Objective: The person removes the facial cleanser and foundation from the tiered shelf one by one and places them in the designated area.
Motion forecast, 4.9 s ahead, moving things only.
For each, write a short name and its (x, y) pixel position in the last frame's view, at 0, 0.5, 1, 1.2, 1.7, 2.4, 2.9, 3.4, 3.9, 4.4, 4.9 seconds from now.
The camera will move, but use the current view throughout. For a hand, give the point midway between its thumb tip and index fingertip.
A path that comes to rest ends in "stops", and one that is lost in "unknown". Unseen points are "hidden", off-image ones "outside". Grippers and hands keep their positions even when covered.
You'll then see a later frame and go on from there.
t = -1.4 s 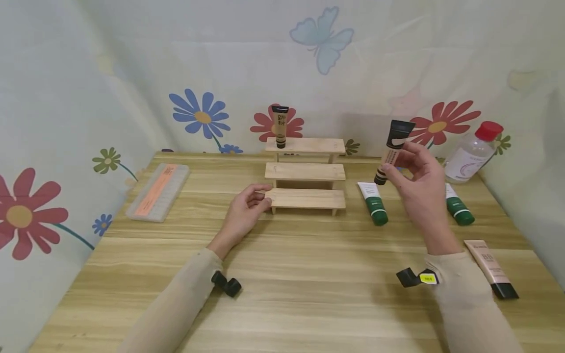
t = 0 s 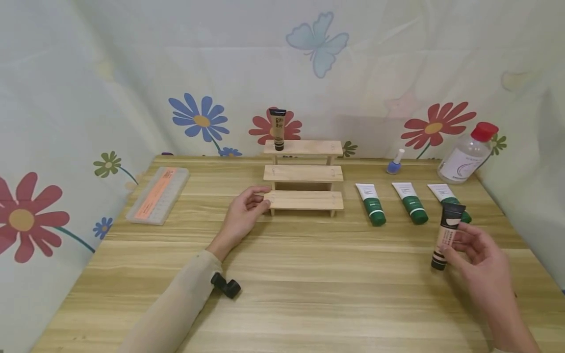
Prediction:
black and beige foundation tube: (446, 236) (445, 260) (438, 263) stops
right hand: (435, 233) (437, 251) (430, 254) (430, 253) (435, 246) (401, 180) (346, 137) (308, 126) (278, 124) (272, 129) (277, 130)

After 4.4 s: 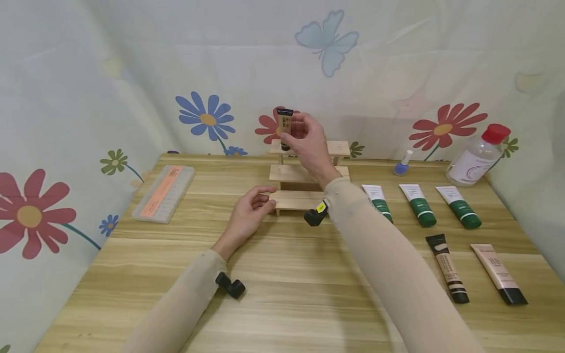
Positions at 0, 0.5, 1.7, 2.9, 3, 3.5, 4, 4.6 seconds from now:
small tan foundation tube with black cap: (285, 129) (291, 131) (386, 155) (409, 239) (408, 246) (402, 261) (396, 263) (396, 264)
right hand: (278, 128) (284, 129) (378, 154) (399, 235) (399, 240) (393, 253) (389, 251) (386, 254)

